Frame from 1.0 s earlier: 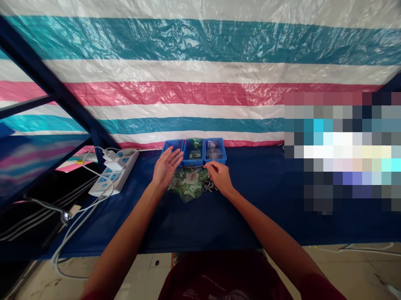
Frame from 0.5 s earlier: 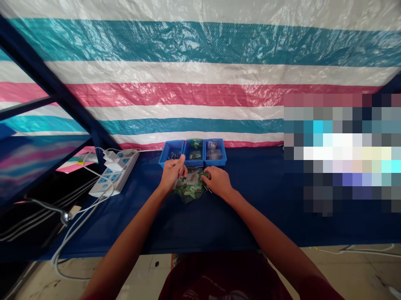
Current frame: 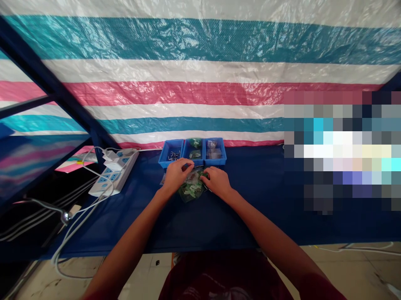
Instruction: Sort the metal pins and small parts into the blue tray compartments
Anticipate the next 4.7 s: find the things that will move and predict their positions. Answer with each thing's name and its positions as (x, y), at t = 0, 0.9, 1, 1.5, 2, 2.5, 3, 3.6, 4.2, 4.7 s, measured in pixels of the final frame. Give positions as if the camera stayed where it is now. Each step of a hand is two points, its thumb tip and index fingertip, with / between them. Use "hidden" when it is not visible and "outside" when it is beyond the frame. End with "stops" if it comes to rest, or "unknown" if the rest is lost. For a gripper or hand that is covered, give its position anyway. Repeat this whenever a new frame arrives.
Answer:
left hand: (193, 165)/(194, 166) (195, 171)/(196, 171) (195, 170)/(195, 171) (192, 167)/(193, 169) (186, 160)/(188, 159) (192, 162)/(193, 161) (197, 166)/(194, 169) (198, 167)/(196, 169) (198, 167)/(194, 173) (197, 163)/(197, 169)
right hand: (201, 176)/(203, 175) (204, 173)/(203, 174) (204, 174)/(203, 174) (204, 173)/(202, 174) (204, 168)/(201, 167) (201, 170)/(199, 172) (203, 167)/(203, 169) (203, 167)/(204, 169) (205, 168)/(200, 162) (204, 166)/(203, 166)

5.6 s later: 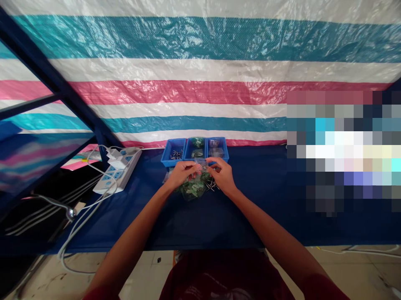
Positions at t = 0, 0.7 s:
small clear plastic parts bag: (202, 165) (216, 153)
left hand: (202, 166)/(200, 174) (188, 155)/(192, 162)
right hand: (207, 168)/(204, 162) (215, 156)/(217, 154)

